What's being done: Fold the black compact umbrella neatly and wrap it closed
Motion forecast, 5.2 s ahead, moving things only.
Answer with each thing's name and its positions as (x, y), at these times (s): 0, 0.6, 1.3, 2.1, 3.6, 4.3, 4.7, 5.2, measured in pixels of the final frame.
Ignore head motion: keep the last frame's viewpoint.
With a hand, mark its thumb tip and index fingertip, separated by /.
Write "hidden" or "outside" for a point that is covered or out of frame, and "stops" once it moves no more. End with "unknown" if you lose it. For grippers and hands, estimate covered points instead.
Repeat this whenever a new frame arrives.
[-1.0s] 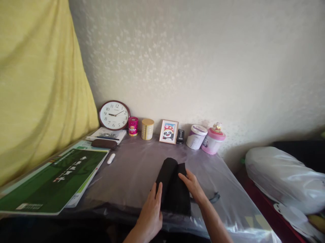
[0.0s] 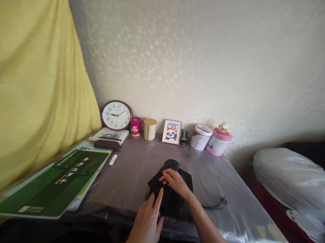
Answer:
black compact umbrella: (169, 190) (170, 182) (171, 185) (171, 189) (168, 189) (167, 188) (169, 188) (170, 186)
left hand: (157, 217)/(161, 189) (161, 215)/(162, 188) (164, 217)/(161, 185) (158, 219)/(161, 187) (153, 215)/(158, 190) (155, 215)/(158, 189) stops
right hand: (164, 172)/(161, 174) (161, 180)/(157, 183) (190, 169)/(189, 168) (181, 176)/(180, 174) (167, 172)/(162, 171) (169, 175)/(164, 171) (189, 172)/(187, 169) (190, 180)/(187, 179)

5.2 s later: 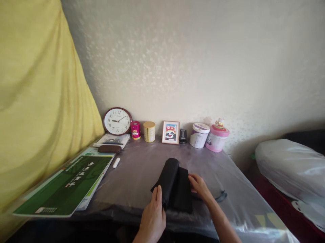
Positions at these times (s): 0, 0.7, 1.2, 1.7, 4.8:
black compact umbrella: (170, 184) (169, 183) (168, 186) (166, 186) (170, 170)
right hand: (189, 176)/(187, 176) (177, 171)/(178, 166) (166, 169)/(168, 164) (163, 174)/(160, 170) (173, 156)/(179, 153)

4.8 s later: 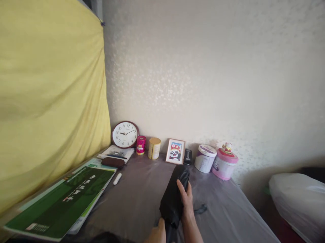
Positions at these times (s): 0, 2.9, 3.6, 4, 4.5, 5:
black compact umbrella: (175, 196) (184, 207) (182, 207) (182, 209) (175, 212) (176, 211)
right hand: (179, 180)/(184, 176) (182, 193)/(183, 192) (181, 195)/(181, 194) (185, 196)/(179, 198) (180, 208)/(186, 197) (184, 221)/(182, 222)

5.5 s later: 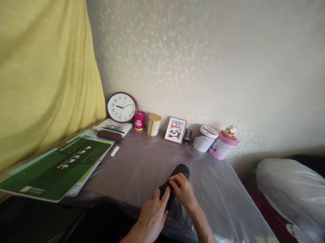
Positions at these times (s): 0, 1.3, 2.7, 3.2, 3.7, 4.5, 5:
black compact umbrella: (172, 186) (170, 188) (174, 184) (171, 181) (168, 178) (175, 189) (175, 190)
left hand: (161, 209)/(168, 188) (154, 211)/(159, 186) (145, 209)/(151, 182) unknown
right hand: (171, 180)/(168, 181) (195, 190)/(191, 187) (201, 198)/(192, 190) unknown

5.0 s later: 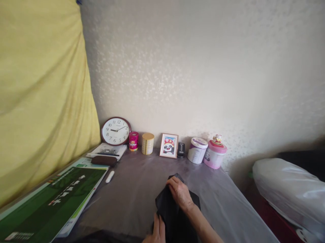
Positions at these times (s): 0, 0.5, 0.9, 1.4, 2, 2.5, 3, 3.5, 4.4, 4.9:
right hand: (170, 183)/(166, 185) (165, 186)/(162, 187) (174, 179)/(171, 178) (169, 184)/(164, 187) (199, 201)/(198, 202) (187, 197)/(186, 195) (168, 187)/(170, 182) (163, 188)/(161, 191) (163, 199)/(158, 199) (175, 176)/(172, 174)

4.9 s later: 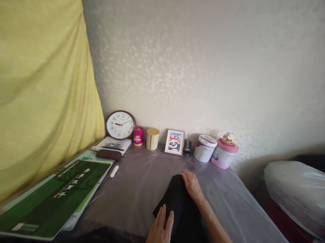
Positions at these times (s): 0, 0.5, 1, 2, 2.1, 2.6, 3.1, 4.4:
left hand: (159, 230)/(172, 211) (158, 230)/(169, 207) outside/(166, 203) outside/(165, 208) outside/(165, 209) (168, 234)/(167, 207) (160, 234)/(168, 206) outside/(165, 205)
right hand: (182, 175)/(178, 173) (184, 179)/(181, 176) (205, 202)/(203, 201) (171, 183)/(175, 178) (171, 183)/(174, 178) (167, 187)/(165, 188) (170, 198)/(164, 195) (202, 199)/(200, 200)

